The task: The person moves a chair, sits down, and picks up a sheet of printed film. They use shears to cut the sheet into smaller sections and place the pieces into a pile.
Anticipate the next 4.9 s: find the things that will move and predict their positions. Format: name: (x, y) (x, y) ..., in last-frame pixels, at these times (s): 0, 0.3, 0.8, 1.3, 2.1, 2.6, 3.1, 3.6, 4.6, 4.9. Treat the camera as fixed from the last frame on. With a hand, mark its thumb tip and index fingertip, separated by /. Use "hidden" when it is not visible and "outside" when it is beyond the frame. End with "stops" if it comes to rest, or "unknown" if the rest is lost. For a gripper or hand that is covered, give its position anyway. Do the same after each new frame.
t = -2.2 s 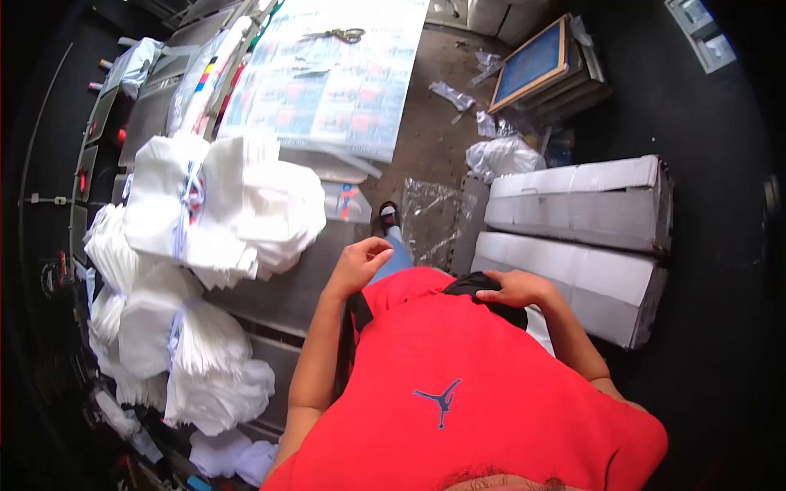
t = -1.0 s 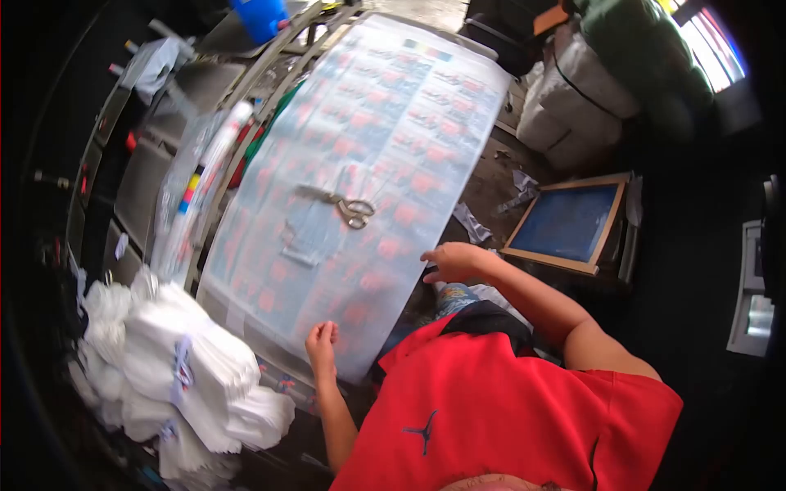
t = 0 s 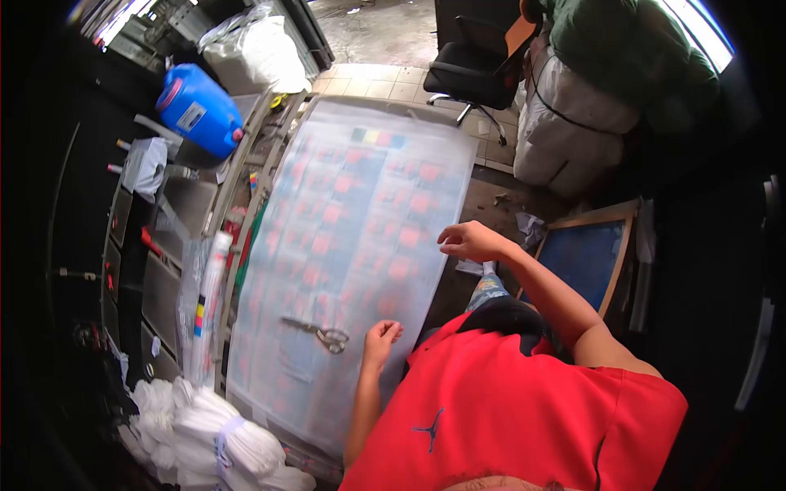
black and orange office chair: (476, 68) (476, 68) (476, 68) (486, 57) (466, 54) (425, 50) (397, 51) (393, 61) (377, 39) (377, 39)
large printed film sheet: (346, 258) (346, 258) (346, 258) (346, 258) (346, 258) (346, 258) (346, 258) (346, 258) (366, 270) (378, 267)
left hand: (396, 322)/(400, 322) (439, 244)/(441, 248) (439, 181)/(440, 186) (440, 65)/(440, 69) (453, 72)/(447, 70) (445, 62)/(433, 65) (424, 65)/(417, 65) (440, 64)/(432, 69) (445, 180)/(443, 188) (438, 158)/(437, 167)
right hand: (445, 248)/(445, 239) (518, 153)/(518, 160) (477, 79)/(478, 82) (491, 64)/(506, 71) (514, 52)/(517, 53) (460, 21)/(461, 19) (420, 16)/(420, 15) (424, 27)/(428, 30) (350, 104)/(354, 107) (345, 108)/(353, 109)

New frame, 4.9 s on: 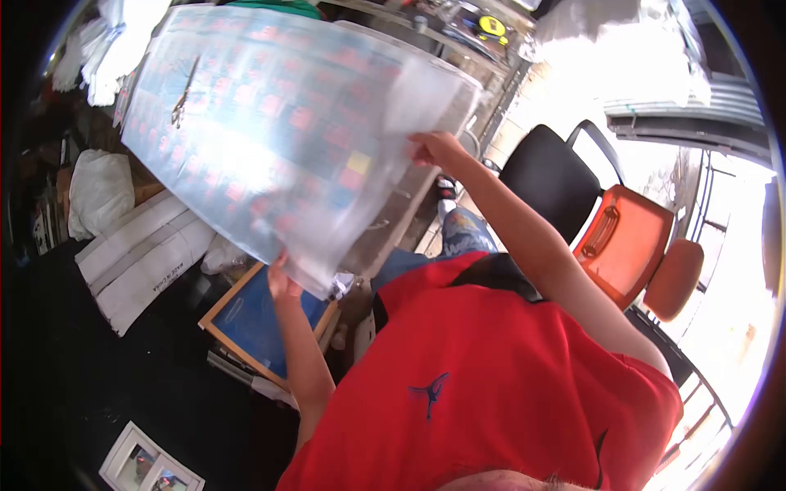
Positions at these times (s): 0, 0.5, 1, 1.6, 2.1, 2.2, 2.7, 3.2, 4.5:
large printed film sheet: (289, 135) (292, 124) (288, 133) (277, 134) (289, 119) (286, 132) (293, 133) (284, 125) (411, 143)
left hand: (286, 248)/(291, 240) (310, 246)/(317, 237) (303, 257)/(312, 244) (314, 290)/(320, 261) (394, 183)/(398, 181) (400, 179)/(403, 176) (381, 184)/(384, 179) (387, 155)/(382, 157) (469, 187)/(468, 180)
right hand: (410, 134)/(413, 145) (455, 163)/(457, 168) (421, 127)/(422, 138) (437, 60)/(437, 61) (396, 21)/(391, 11) (380, 15)/(376, 1) (377, 24)/(384, 10) (376, 24)/(389, 20) (492, 62)/(484, 55)

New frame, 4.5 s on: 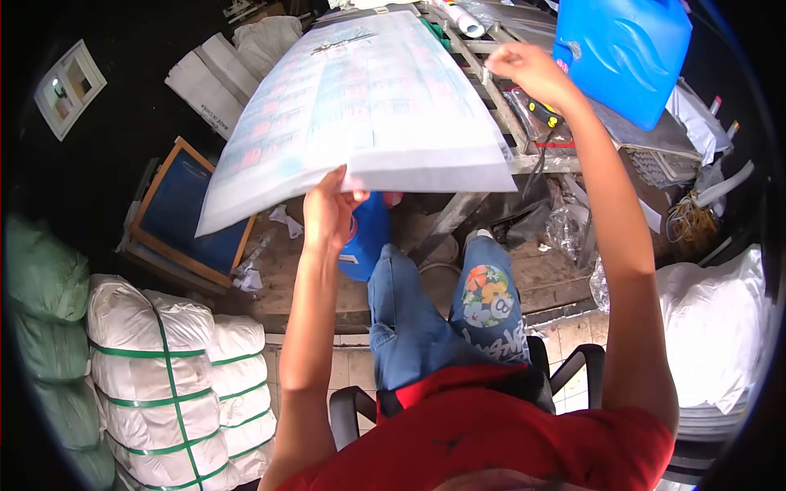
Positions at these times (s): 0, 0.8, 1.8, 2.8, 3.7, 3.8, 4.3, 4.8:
large printed film sheet: (362, 110) (356, 168) (383, 138) stops
metal shears: (339, 43) (339, 43) (344, 72) (483, 50) (592, 80) (590, 79) (554, 106) (585, 93)
stack of cut film pieces: (349, 45) (349, 45) (349, 45) (349, 45) (330, 83) (330, 82) (310, 53) (343, 73)
yellow and black tape measure: (544, 113) (544, 113) (544, 113) (544, 113) (544, 113) (544, 113) (549, 110) (599, 98)
left hand: (341, 163)/(351, 160) (347, 302)/(358, 288) (341, 64)/(335, 62) outside (366, 57)/(349, 58) (365, 57)/(348, 57) (333, 50)/(326, 46) (349, 48)/(343, 44)
right hand: (489, 62)/(491, 63) (523, 169)/(524, 169) (449, 73)/(453, 73) (461, 35)/(459, 17) (561, 80)/(559, 77) (563, 83)/(560, 80) (548, 107)/(565, 91) (593, 109)/(604, 85)

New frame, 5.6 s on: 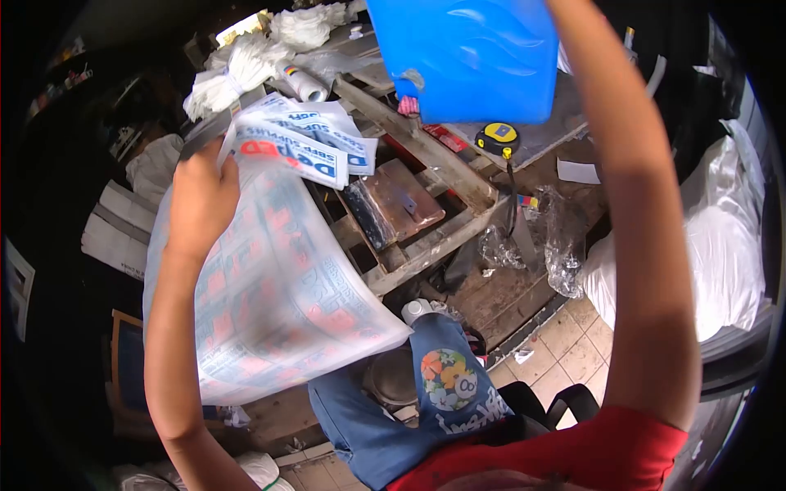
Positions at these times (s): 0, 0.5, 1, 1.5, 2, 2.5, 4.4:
metal shears: hidden hidden hidden (530, 261) (527, 258) (582, 279) (532, 421)
stack of cut film pieces: hidden hidden (160, 231) (250, 239) (416, 217) (431, 220) hidden
blue water jug with pink tap: hidden hidden (681, 262) (565, 319) (514, 299) (517, 302) (517, 296)

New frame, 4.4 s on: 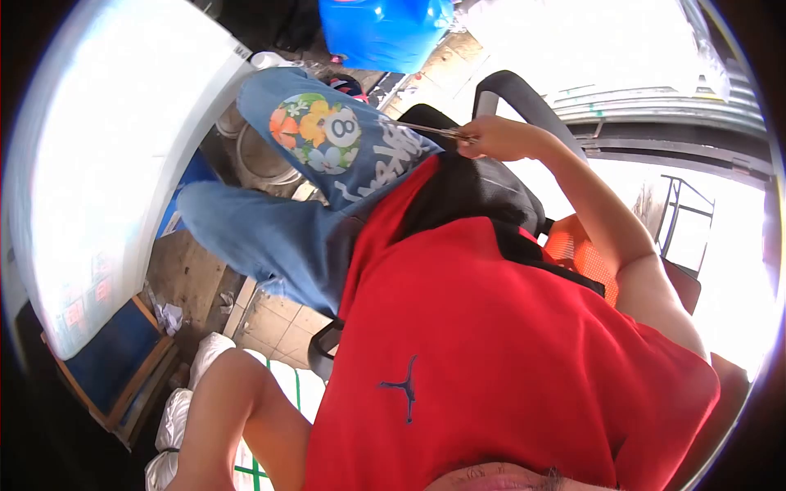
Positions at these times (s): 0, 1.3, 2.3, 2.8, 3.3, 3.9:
large printed film sheet: (117, 172) (117, 172) (117, 172) (96, 158) (91, 173) (80, 226)
metal shears: (447, 133) (378, 38) (294, 63) (274, 120) (269, 111) (311, 228)
right hand: (469, 148)/(479, 152) (393, 60)/(415, 57) (327, 102)/(298, 92) (298, 136)/(273, 147) (305, 95)/(263, 110) (415, 247)/(295, 204)

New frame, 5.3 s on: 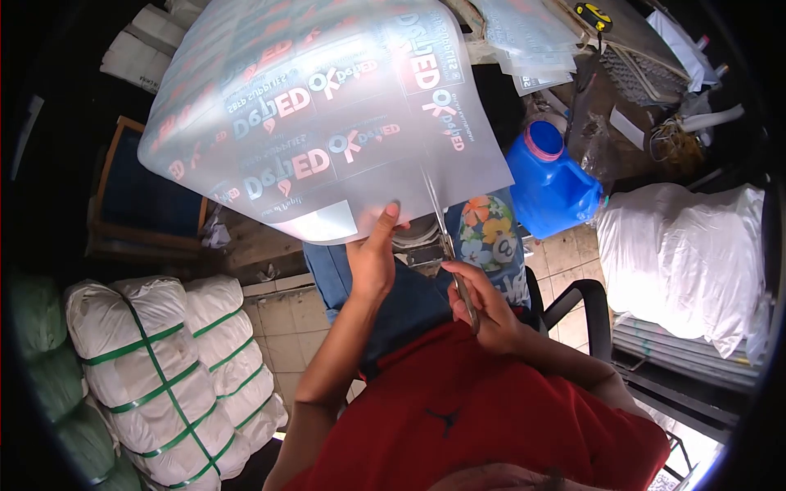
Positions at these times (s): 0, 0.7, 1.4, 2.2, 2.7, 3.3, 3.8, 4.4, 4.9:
large printed film sheet: (325, 104) (324, 108) (326, 101) (302, 89) (299, 100) (294, 89) (288, 80) (274, 82) (265, 83)
metal shears: (447, 248) (443, 252) (438, 237) (424, 164) (423, 147) (415, 125) (399, 102) (379, 56) (366, 30)
left hand: (392, 205)/(382, 192) (394, 212)/(383, 200) (392, 215)/(378, 200) (394, 224)/(377, 205) (401, 240)/(379, 211) (399, 245)/(378, 216) (397, 252)/(378, 224) (397, 268)/(368, 230) (398, 272)/(372, 237)
right hand: (452, 305)/(443, 265) (448, 308)/(440, 270) (443, 290)/(440, 254) (431, 214)/(438, 173) (434, 195)/(441, 155) (424, 177)/(433, 136) (398, 138)/(412, 101) (376, 78)/(394, 57) (359, 37)/(380, 26)

